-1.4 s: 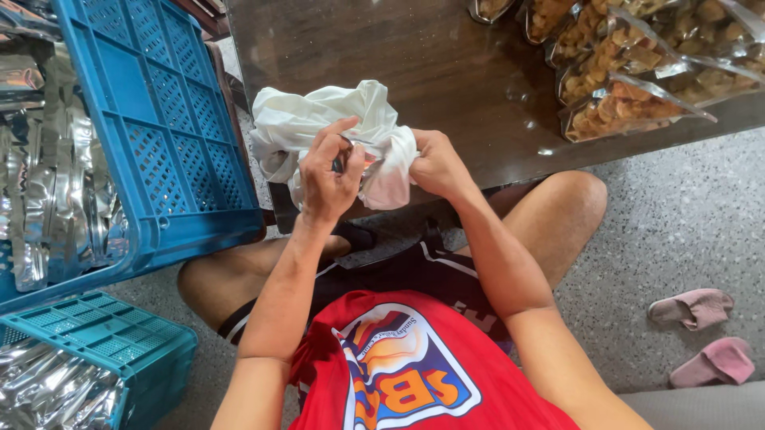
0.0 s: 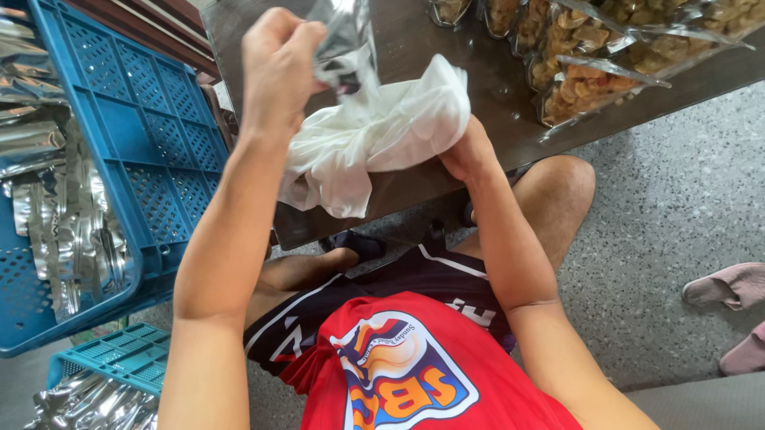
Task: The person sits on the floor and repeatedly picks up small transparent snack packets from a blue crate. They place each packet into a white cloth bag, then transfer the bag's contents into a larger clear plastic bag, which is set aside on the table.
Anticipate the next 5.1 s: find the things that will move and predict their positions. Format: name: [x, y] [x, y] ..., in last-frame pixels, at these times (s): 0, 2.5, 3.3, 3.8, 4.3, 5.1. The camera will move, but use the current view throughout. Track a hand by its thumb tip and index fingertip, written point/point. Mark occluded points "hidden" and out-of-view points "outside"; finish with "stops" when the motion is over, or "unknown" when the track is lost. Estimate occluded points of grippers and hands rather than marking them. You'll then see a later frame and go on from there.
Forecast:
white cloth: [377, 134] [240, 146] [323, 180] [330, 187] [338, 210] [332, 176]
clear and foil snack packet: [344, 50] [436, 15] stops
clear and foil snack packet: hidden hidden [323, 170] [318, 141] [287, 142] [327, 217]
right hand: [437, 103]/[420, 95] [247, 189]/[218, 110] [339, 178]/[335, 137] [354, 184]/[346, 132] [349, 193]/[340, 151] [380, 195]/[358, 173]

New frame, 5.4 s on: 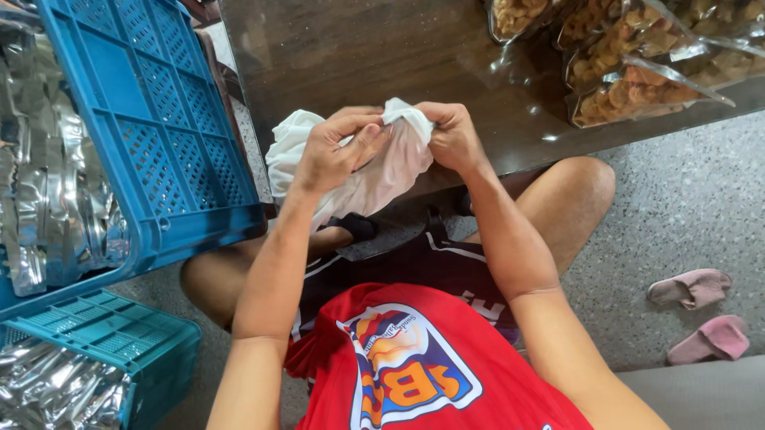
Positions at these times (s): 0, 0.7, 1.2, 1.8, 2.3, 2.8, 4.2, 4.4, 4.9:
white cloth: [359, 167] [374, 162] [361, 162] [361, 158] [309, 154] [366, 178] [325, 147] [331, 145] [350, 100]
clear and foil snack packet: [373, 149] [373, 131] [364, 113] [357, 121] [373, 128] [360, 147] [519, 4] [529, 6] [529, 28]
left hand: [380, 131]/[384, 113] [387, 108]/[387, 101] [360, 98]/[347, 98] [364, 113]/[360, 113] [372, 127]/[370, 122] [376, 135]/[366, 121] outside/[543, 12] [535, 17]/[541, 28] [287, 115]/[274, 77]
right hand: [405, 129]/[400, 121] [404, 126]/[396, 111] [414, 133]/[403, 104] [402, 130]/[394, 112] [400, 131]/[391, 111] [399, 156]/[387, 127] [450, 124]/[437, 121] [465, 96]/[439, 99] [364, 95]/[357, 57]

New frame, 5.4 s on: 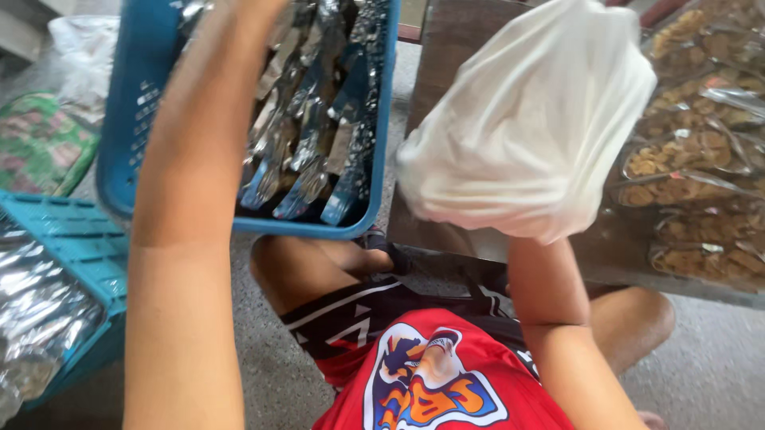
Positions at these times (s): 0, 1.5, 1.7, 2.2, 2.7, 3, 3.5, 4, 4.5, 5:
white cloth: [532, 125] [523, 196] [510, 194] [522, 202] [536, 203] [517, 218] [510, 222] [504, 219] [499, 185] [498, 224]
clear and foil snack packet: hidden [534, 185] [512, 211] [510, 206] [512, 219] [510, 201] [496, 171] [488, 160] [498, 202] [493, 197]
left hand: [395, 71]/[391, 78] [544, 209]/[550, 197] [531, 219]/[542, 201] [512, 226]/[524, 208] [506, 232]/[516, 216] [527, 223]/[514, 164] [500, 158]/[486, 142] [486, 148]/[476, 135] [512, 231]/[502, 183] [537, 233]/[527, 183]
right hand: [480, 107]/[494, 64] [510, 208]/[534, 171] [498, 222]/[527, 184] [508, 221]/[523, 187] [518, 224]/[545, 191] [517, 246]/[517, 204] [499, 241]/[505, 211] [499, 239]/[498, 218] [521, 202]/[526, 186] [527, 208]/[519, 192]

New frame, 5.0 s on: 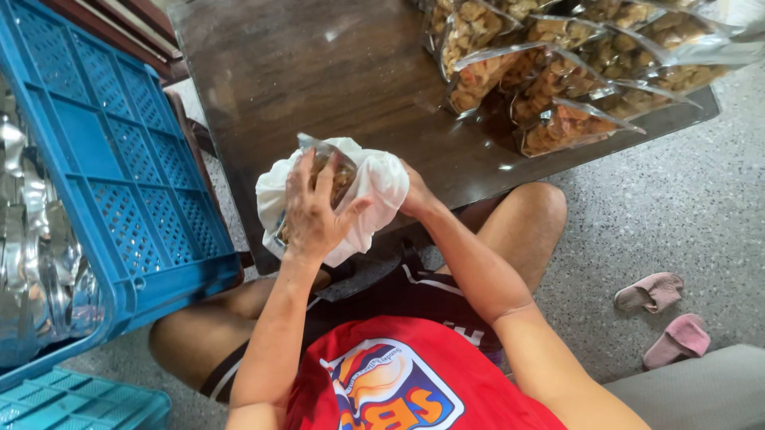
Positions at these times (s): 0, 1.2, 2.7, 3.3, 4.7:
white cloth: [359, 197] [352, 197] [348, 194] [359, 200] [319, 189]
clear and foil snack packet: [323, 182] [324, 190] [328, 196] [347, 201] [477, 97]
left hand: [367, 198]/[332, 156] [312, 158]/[307, 156] [345, 189]/[318, 167] [339, 199]/[347, 192] [508, 103]/[506, 110]
right hand: [373, 169]/[365, 155] [352, 193]/[346, 171] [359, 194]/[350, 178] [397, 198]/[393, 184] [383, 159]/[369, 163]

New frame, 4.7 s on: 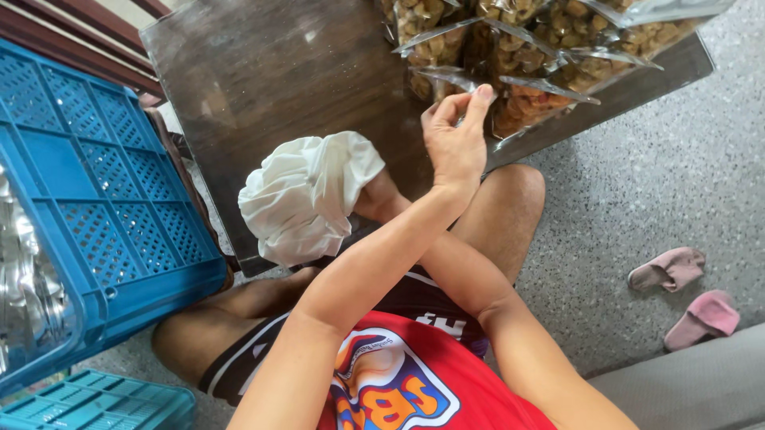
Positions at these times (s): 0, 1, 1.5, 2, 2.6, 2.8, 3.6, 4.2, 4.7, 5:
white cloth: [308, 195] [163, 221] [65, 187] outside [222, 182] [263, 177] [305, 188] [317, 179] [272, 177] [264, 174]
clear and foil snack packet: hidden hidden [23, 203] [81, 192] [195, 170] [259, 184] [241, 170] [227, 177] [283, 230] [299, 192]
left hand: [481, 93]/[482, 100] [42, 244]/[57, 232] outside/[13, 223] unknown
right hand: [370, 160]/[356, 165] [152, 215]/[135, 178] outside [19, 220]/outside [231, 208]/[215, 172] [280, 196]/[271, 159] [309, 216]/[294, 170] [339, 192]/[333, 162] [331, 196]/[317, 161] [321, 179]/[316, 163]

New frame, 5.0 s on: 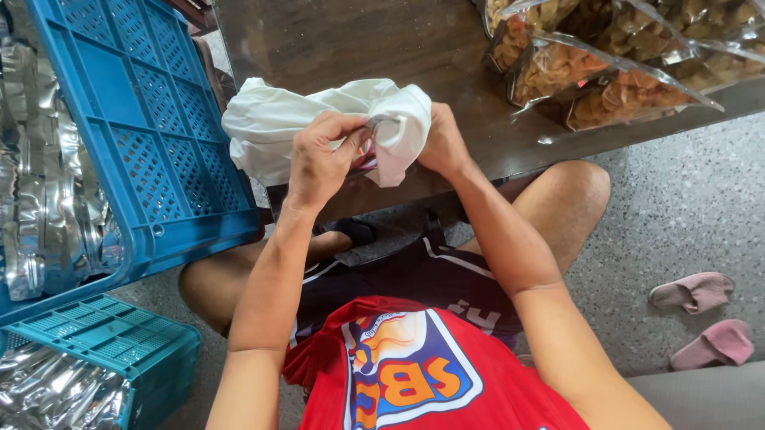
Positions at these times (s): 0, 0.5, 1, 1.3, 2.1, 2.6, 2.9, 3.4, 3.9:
white cloth: [329, 122] [328, 128] [320, 127] [311, 128] [305, 124] [323, 126] [341, 116] [376, 153] [394, 137]
clear and foil snack packet: [365, 146] [355, 139] [350, 137] [348, 139] [349, 144] [345, 148] [345, 165] [378, 112] [449, 64]
left hand: [366, 136]/[363, 121] [348, 119]/[346, 113] [339, 114]/[328, 115] [349, 116]/[343, 118] [361, 137]/[353, 141] [347, 133]/[336, 111] [343, 141]/[343, 128] [332, 69]/[335, 65] [419, 72]/[402, 66]
right hand: [387, 135]/[385, 118] [385, 145]/[383, 134] [388, 142]/[384, 134] [386, 149]/[381, 139] [378, 140]/[375, 136] [380, 145]/[371, 139] [388, 149]/[381, 140] [373, 154]/[366, 122] [438, 96]/[409, 96]

